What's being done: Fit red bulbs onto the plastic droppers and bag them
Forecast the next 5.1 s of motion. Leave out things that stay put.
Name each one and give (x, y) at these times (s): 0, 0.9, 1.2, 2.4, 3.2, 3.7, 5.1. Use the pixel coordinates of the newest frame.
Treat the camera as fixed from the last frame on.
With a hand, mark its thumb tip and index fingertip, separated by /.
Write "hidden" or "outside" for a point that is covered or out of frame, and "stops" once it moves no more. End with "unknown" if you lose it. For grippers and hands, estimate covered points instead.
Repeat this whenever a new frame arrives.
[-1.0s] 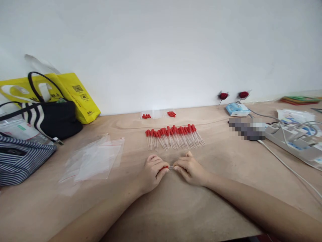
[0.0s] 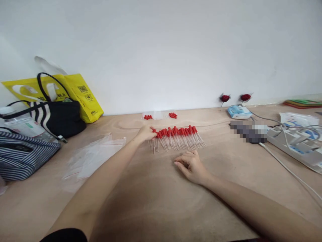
clear zip bag: (99, 161) (99, 161) (99, 161) (159, 168) (161, 169) (161, 167) (167, 168)
left hand: (156, 136)/(155, 131) (161, 182)/(168, 166) (162, 182)/(168, 166) (157, 175)/(164, 165) (172, 184)/(173, 163) (165, 176)/(168, 158) (170, 175)/(172, 159)
right hand: (176, 163)/(175, 165) (184, 176)/(174, 160) (184, 175)/(175, 160) (184, 167)/(179, 159) (184, 184)/(174, 175) (184, 191)/(173, 176) (196, 145)/(199, 140)

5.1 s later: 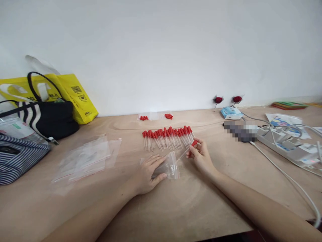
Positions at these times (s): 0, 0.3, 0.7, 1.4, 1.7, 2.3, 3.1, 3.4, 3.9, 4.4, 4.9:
clear zip bag: (161, 167) (161, 167) (163, 164) stops
plastic dropper with red bulb: (188, 151) (187, 151) (171, 165) (167, 167) stops
plastic dropper with red bulb: hidden hidden hidden (190, 132) (190, 132) (189, 148) (168, 163) (166, 166) stops
plastic dropper with red bulb: hidden hidden hidden hidden hidden hidden hidden hidden (194, 135) (194, 143) (174, 157)
left hand: (165, 175)/(167, 159) (165, 176)/(166, 160) (169, 172)/(171, 158) (157, 176)/(163, 166) (157, 176)/(163, 166) (158, 175)/(164, 166) (158, 175)/(163, 164) (158, 175)/(163, 165) (157, 174)/(164, 166) (157, 174)/(164, 166) (157, 176)/(161, 157)
right hand: (191, 145)/(194, 139) (189, 147)/(191, 143) (177, 165)/(177, 162) (185, 127)/(186, 125) (186, 123)/(187, 126) (197, 138)/(197, 142) (178, 158)/(174, 158) (181, 153)/(180, 156) (188, 132)/(190, 130) (194, 140)/(198, 132) (182, 153)/(181, 154)

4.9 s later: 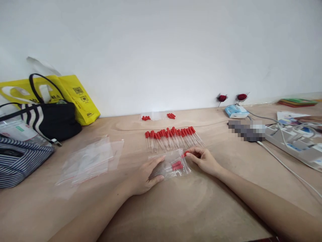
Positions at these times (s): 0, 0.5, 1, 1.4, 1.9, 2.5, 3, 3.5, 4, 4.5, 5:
plastic dropper with red bulb: (179, 158) (172, 163) stops
plastic dropper with red bulb: hidden hidden (181, 134) (184, 129) (197, 148) (174, 160) (171, 162) stops
plastic dropper with red bulb: hidden hidden hidden hidden hidden hidden hidden (200, 135) (201, 132) (197, 145) (199, 145)
left hand: (162, 178)/(165, 158) (162, 177)/(166, 160) (162, 178)/(167, 165) (161, 176)/(167, 165) (162, 177)/(167, 165) (162, 177)/(165, 157) (162, 177)/(166, 158) (162, 176)/(168, 164) stops
right hand: (187, 154)/(186, 155) (182, 160)/(186, 164) (175, 128)/(177, 128) (183, 119)/(184, 124) (204, 138)/(204, 142) (183, 157)/(182, 154) (179, 157)/(178, 160) (196, 134)/(197, 132) (198, 131)/(199, 125) (197, 141)/(203, 139) (201, 140)/(207, 140)

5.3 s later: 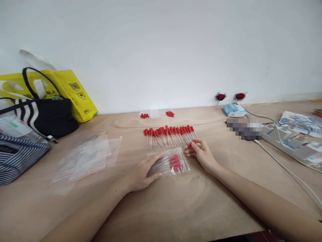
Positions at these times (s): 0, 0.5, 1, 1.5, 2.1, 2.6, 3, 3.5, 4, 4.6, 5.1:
clear zip bag: (168, 163) (167, 163) (167, 163) (167, 165) (155, 178) (130, 165) (131, 144) stops
plastic dropper with red bulb: (188, 146) (170, 157) (166, 157) (166, 158) hidden hidden hidden hidden hidden hidden hidden
clear zip bag: hidden hidden hidden hidden hidden (86, 161) (86, 161) (87, 158) (180, 176) (177, 182) (171, 168)
left hand: (160, 174)/(163, 155) (160, 174)/(165, 156) (160, 174)/(165, 158) (161, 175)/(167, 161) (150, 188)/(161, 172) (135, 176)/(138, 160) (129, 139)/(125, 135) (101, 145)/(97, 149) (171, 188)/(184, 196) (169, 176)/(174, 168) (173, 175)/(173, 158)
right hand: (190, 142)/(193, 142) (178, 153)/(176, 154) (181, 159)/(182, 161) (180, 170)/(184, 169) (185, 159)/(187, 161) (185, 159)/(186, 163) (185, 159)/(186, 163) (185, 159)/(186, 162) (186, 151)/(186, 156) (178, 168)/(177, 158) (186, 164)/(184, 163)

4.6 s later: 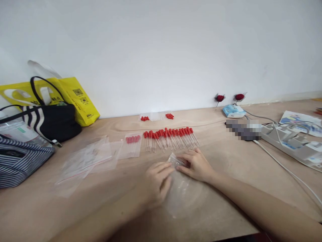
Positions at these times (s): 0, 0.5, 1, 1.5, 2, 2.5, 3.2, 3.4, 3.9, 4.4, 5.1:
clear zip bag: (175, 183) (169, 170) (167, 168) (168, 167) (169, 167) (169, 165) (169, 166) (169, 165) (170, 166) (172, 166) (172, 169)
plastic dropper with red bulb: hidden hidden hidden hidden hidden (198, 136) (200, 140) (198, 145) (184, 155) (177, 164) (174, 169)
left hand: (168, 177)/(173, 170) (172, 177)/(173, 160) unknown
right hand: (177, 169)/(176, 160) (185, 165)/(183, 165) (183, 174)/(178, 171) (185, 170)/(177, 158) (188, 182)/(177, 164) (194, 134)/(195, 133) (199, 138)/(203, 126) (197, 144)/(202, 133) (187, 154)/(188, 147) (185, 163)/(186, 163) (193, 133)/(196, 131)

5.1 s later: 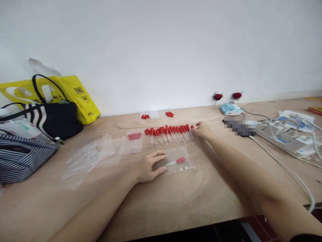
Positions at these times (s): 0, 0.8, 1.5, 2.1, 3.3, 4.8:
plastic dropper with red bulb: (195, 133) (197, 144) (177, 158) (174, 160) stops
plastic dropper with red bulb: hidden hidden (191, 133) (191, 133) (188, 147) (173, 157)
plastic dropper with red bulb: hidden hidden hidden hidden (189, 134) (200, 130)
right hand: (193, 130)/(195, 128) (199, 139)/(202, 136) (186, 156)/(184, 158) (188, 126)/(190, 128) (194, 140)/(196, 141) (196, 129)/(196, 123)

